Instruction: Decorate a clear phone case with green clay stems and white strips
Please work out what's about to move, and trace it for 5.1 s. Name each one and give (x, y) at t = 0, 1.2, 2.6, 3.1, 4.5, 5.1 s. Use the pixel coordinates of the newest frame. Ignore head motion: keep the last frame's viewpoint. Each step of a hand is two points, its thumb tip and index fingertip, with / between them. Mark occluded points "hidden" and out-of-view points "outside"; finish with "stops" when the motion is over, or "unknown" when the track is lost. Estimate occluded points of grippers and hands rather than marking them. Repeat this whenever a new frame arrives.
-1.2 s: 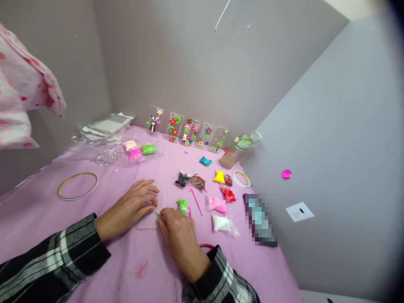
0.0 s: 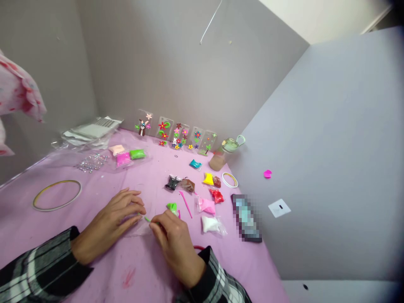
right hand: (152, 224)/(148, 228) (153, 225)/(147, 225) (150, 216)/(150, 228) (151, 215)/(149, 227) (154, 211)/(152, 225) (151, 215)/(152, 225)

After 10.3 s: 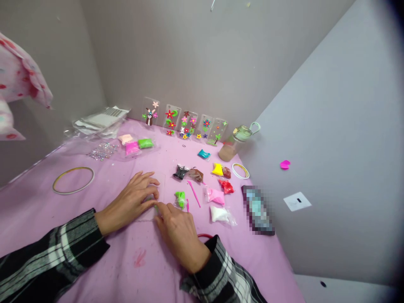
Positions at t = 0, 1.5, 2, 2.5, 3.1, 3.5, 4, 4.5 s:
right hand: (157, 216)/(156, 210) (154, 213)/(158, 211) (155, 212)/(158, 211) (160, 209)/(160, 213) (164, 210)/(161, 212) stops

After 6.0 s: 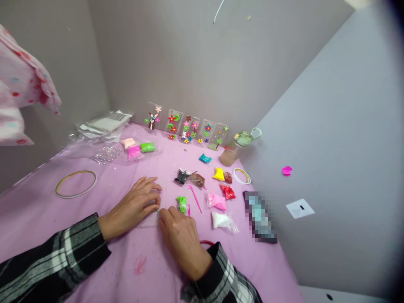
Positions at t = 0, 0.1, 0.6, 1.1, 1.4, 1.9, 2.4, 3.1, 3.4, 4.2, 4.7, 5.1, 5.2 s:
long green clay stem: hidden hidden hidden (146, 209) (146, 209) (146, 209) (150, 206) (146, 208) (147, 207) (149, 211) (152, 210) (155, 208) (158, 210)
small green clay lump: hidden hidden hidden hidden (183, 223) (143, 217) (143, 215) hidden hidden (147, 207) (149, 204) stops
left hand: (157, 203)/(157, 207) (157, 203)/(157, 207) (156, 201)/(156, 206) (152, 191)/(155, 194) (139, 189)/(143, 186) (146, 208)/(141, 206) (144, 213)/(146, 218) (147, 205)/(146, 210) (146, 204)/(145, 209) (148, 204)/(145, 210) (148, 203)/(149, 206) (148, 202)/(148, 201) (150, 206)/(152, 204)
right hand: (166, 218)/(162, 221) (166, 217)/(163, 222) (168, 218)/(164, 223) (165, 215)/(161, 208) (183, 216)/(179, 203) (178, 206)/(174, 208) (163, 223)/(157, 215) (157, 227)/(157, 215) (160, 225)/(156, 216) (150, 214)/(153, 214) (150, 215)/(154, 215) (145, 220)/(149, 212) (148, 214)/(151, 211)

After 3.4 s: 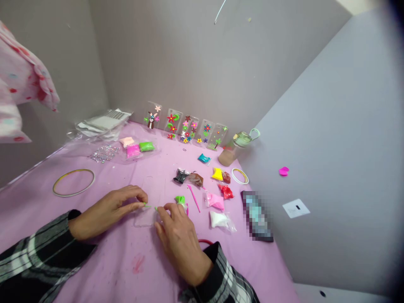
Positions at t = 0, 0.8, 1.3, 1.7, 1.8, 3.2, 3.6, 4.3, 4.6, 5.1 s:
long green clay stem: (146, 205) (148, 210) (151, 208) (154, 207) (158, 209) (159, 211) (160, 209) (158, 211) (157, 210) (155, 212)
small green clay lump: hidden (145, 206) (147, 203) (147, 202) (150, 204) hidden (149, 211) (136, 204) (130, 201) (130, 201)
left hand: (145, 203)/(144, 208) (147, 203)/(143, 209) (147, 202)/(147, 205) (147, 201)/(147, 200) (149, 205)/(151, 203) (152, 210)/(147, 215) (154, 214)/(150, 213) (140, 208)/(127, 220) (139, 215)/(144, 205) (146, 216)/(151, 218)
right hand: (159, 224)/(155, 215) (149, 213)/(152, 213) (149, 214)/(153, 214) (144, 219)/(148, 211) (147, 213)/(150, 209) (146, 216)/(151, 214) (150, 215)/(153, 214) (147, 219)/(151, 217) (149, 215)/(152, 218) (151, 213)/(151, 217)

